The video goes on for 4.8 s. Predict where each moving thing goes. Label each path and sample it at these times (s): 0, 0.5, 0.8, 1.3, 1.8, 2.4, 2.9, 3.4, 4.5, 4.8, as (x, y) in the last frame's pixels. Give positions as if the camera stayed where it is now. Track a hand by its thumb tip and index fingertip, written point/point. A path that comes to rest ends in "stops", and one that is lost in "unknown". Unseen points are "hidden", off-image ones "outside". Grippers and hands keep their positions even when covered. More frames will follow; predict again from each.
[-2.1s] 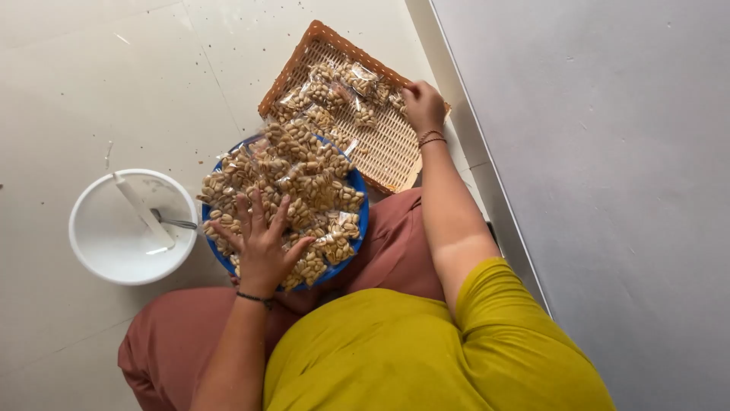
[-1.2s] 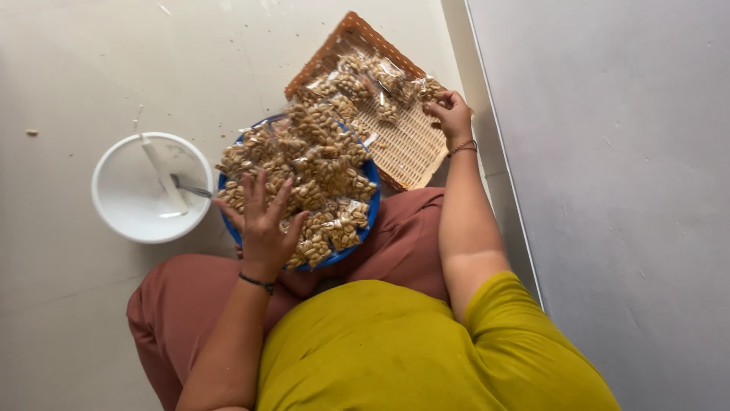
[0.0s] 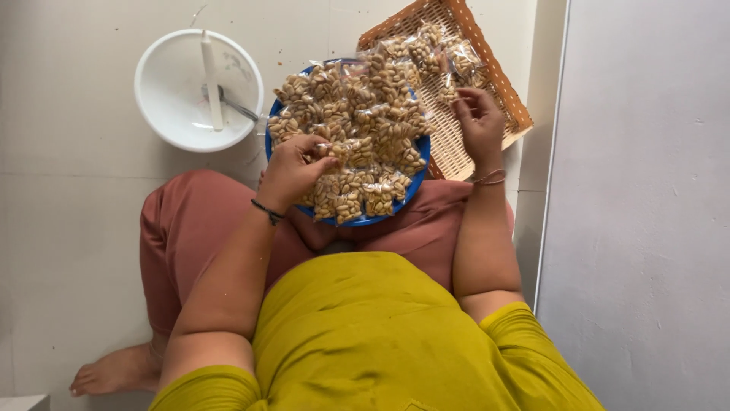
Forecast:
clear packet of peanuts: (448, 94) (448, 94) (448, 97) (470, 95) (363, 145) (368, 151) (368, 151) hidden hidden hidden
clear packet of peanuts: (463, 57) (463, 57) (463, 57) (463, 57) (463, 57) (460, 58) (467, 56) (317, 102) hidden hidden
clear packet of peanuts: hidden hidden hidden hidden hidden hidden hidden (436, 64) (451, 59) (469, 52)
left hand: (335, 162)/(330, 145) (360, 169)/(361, 130) (366, 170)/(360, 120) (345, 151)/(321, 104) (349, 182)/(337, 118) (362, 167)/(340, 103) (297, 123)/(262, 83) (300, 126)/(286, 95) (315, 129)/(302, 94) (316, 127)/(298, 91)
right hand: (456, 99)/(457, 90) (451, 82)/(459, 100) (444, 105)/(455, 102) (459, 112)/(470, 96) (363, 167)/(377, 132) (462, 72)/(469, 65) (485, 55)/(484, 52) (321, 86)/(316, 89) (439, 73)/(444, 73) (486, 52)/(490, 52)

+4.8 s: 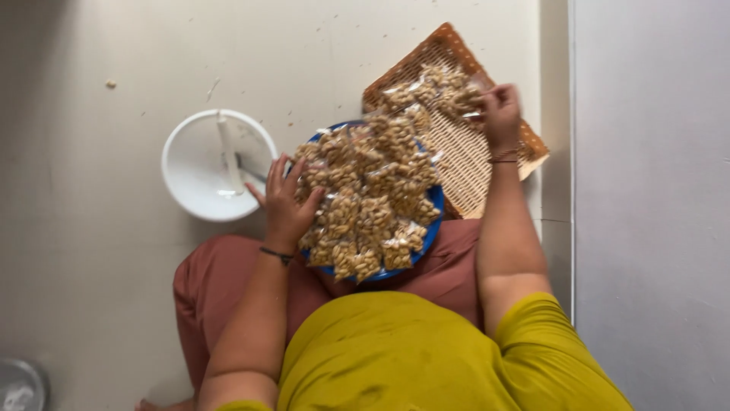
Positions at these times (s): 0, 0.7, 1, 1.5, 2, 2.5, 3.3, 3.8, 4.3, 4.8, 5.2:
clear packet of peanuts: (465, 100) (346, 178) (349, 183) (349, 183) hidden hidden hidden hidden hidden hidden hidden
clear packet of peanuts: hidden (418, 97) (418, 97) (422, 102) (446, 86) (317, 178) (308, 185) hidden hidden hidden hidden
clear packet of peanuts: hidden hidden hidden hidden (444, 147) (444, 147) (444, 147) (469, 113) (308, 186) (302, 190) (302, 190)
left hand: (324, 188)/(304, 158) (325, 192)/(310, 163) (323, 189)/(305, 162) (316, 185)/(296, 160) (310, 177)/(293, 154) (300, 173)/(302, 145) (268, 183)/(262, 160) (304, 183)/(287, 157) (285, 172)/(292, 155) (254, 174)/(263, 155) (257, 172)/(259, 155)
right hand: (484, 96)/(488, 95) (355, 169)/(359, 162) (456, 91)/(455, 86) (416, 109)/(423, 100) (452, 96)/(457, 91) (328, 175)/(319, 168) (458, 135)/(464, 139) (464, 120)/(474, 108) (316, 196)/(305, 188) (468, 102)/(466, 92) (444, 120)/(447, 113)

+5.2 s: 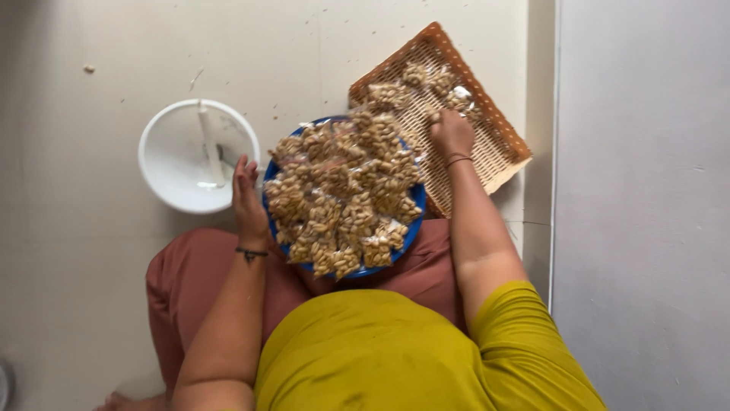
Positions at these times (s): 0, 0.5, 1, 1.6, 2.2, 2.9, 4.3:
clear packet of peanuts: (435, 115) (371, 141) (344, 176) (334, 181) (334, 181) hidden hidden
pair of clear peanut packets: (462, 103) (462, 103) (462, 103) (460, 100) (481, 105) (384, 176) hidden
left hand: (240, 175)/(244, 156) (298, 183)/(294, 162) (297, 181)/(294, 159) (248, 181)/(257, 149) (252, 182)/(251, 156) (344, 211)/(335, 179) (335, 223)/(312, 164)
right hand: (437, 125)/(441, 117) (372, 156)/(372, 137) (339, 191)/(347, 180) (447, 121)/(460, 97) (498, 92)/(488, 90) (397, 178)/(385, 157) (473, 100)/(472, 92)

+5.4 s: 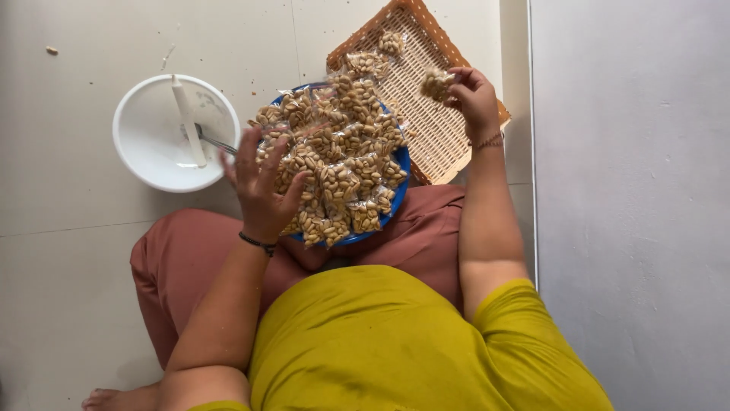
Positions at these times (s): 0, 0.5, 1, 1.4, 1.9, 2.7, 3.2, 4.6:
clear packet of peanuts: (438, 85) (341, 158) (316, 144) (315, 133) hidden hidden hidden hidden
clear packet of peanuts: (365, 64) (365, 64) (365, 64) (365, 64) (361, 64) (341, 135) (343, 164) (343, 164)
clear packet of peanuts: hidden hidden hidden hidden hidden (389, 81) (389, 81) (387, 172)
left hand: (306, 170)/(286, 140) (343, 170)/(341, 157) (319, 150)/(310, 135) (321, 146)/(313, 120) (285, 159)/(273, 134) (322, 181)/(288, 132) (330, 186)/(315, 143) (349, 189)/(340, 144)
right hand: (451, 89)/(450, 73) (351, 161)/(347, 148) (385, 121)/(384, 104) (417, 73)/(416, 65) (368, 81)/(365, 50) (363, 133)/(347, 119) (432, 77)/(425, 58) (388, 177)/(382, 164)

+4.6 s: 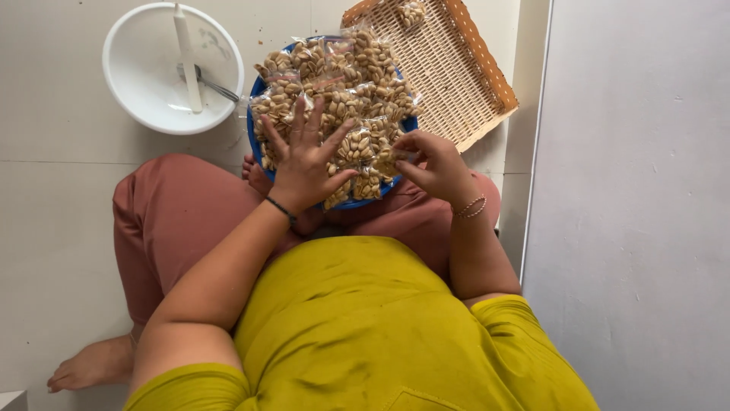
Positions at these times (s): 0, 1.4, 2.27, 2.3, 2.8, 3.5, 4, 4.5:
clear packet of peanuts: (398, 158) (403, 143) hidden hidden hidden hidden hidden hidden
clear packet of peanuts: hidden hidden (443, 71) (446, 69) (394, 114) (391, 117) (391, 117) hidden
left hand: (356, 170)/(353, 123) (367, 142)/(372, 108) (359, 135)/(348, 90) (357, 135)/(346, 88) (362, 146)/(356, 101) (362, 142)/(350, 96) (358, 136)/(346, 90) (358, 148)/(346, 97)
right hand: (399, 163)/(396, 148) (441, 90)/(439, 82) (435, 76)/(446, 69) (444, 72)/(451, 65) (386, 112)/(406, 112) (411, 85)/(423, 69) (427, 80)/(432, 75) (442, 71)/(448, 50)

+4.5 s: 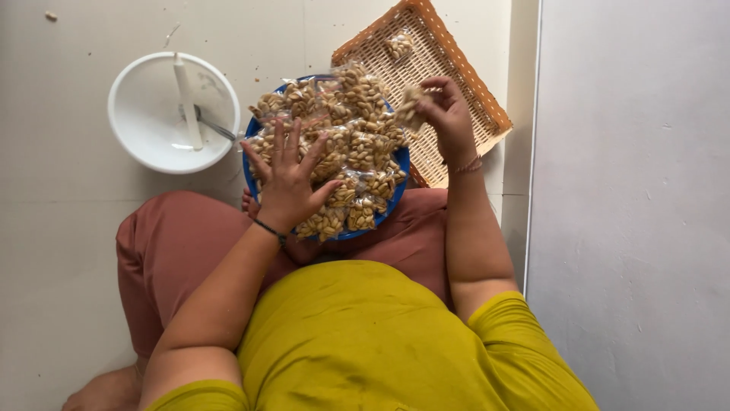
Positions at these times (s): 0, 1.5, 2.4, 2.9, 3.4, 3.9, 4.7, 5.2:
clear packet of peanuts: hidden (404, 89) (321, 150) (351, 147) hidden hidden hidden hidden
clear packet of peanuts: (398, 48) (398, 48) (398, 48) (405, 43) (364, 79) (395, 95) (378, 137) (366, 149)
left hand: (340, 182)/(325, 134) (326, 156)/(295, 111) (337, 177)/(308, 126) (342, 185)/(325, 133) (342, 182)/(329, 135) (341, 181)/(329, 134) (354, 170)/(335, 128) (355, 175)/(345, 137)
right hand: (418, 104)/(422, 84) (396, 93)/(399, 80) (321, 180)/(309, 132) (412, 63)/(407, 27) (374, 83)/(356, 68) (399, 101)/(390, 92) (386, 123)/(387, 119) (376, 135)/(372, 124)

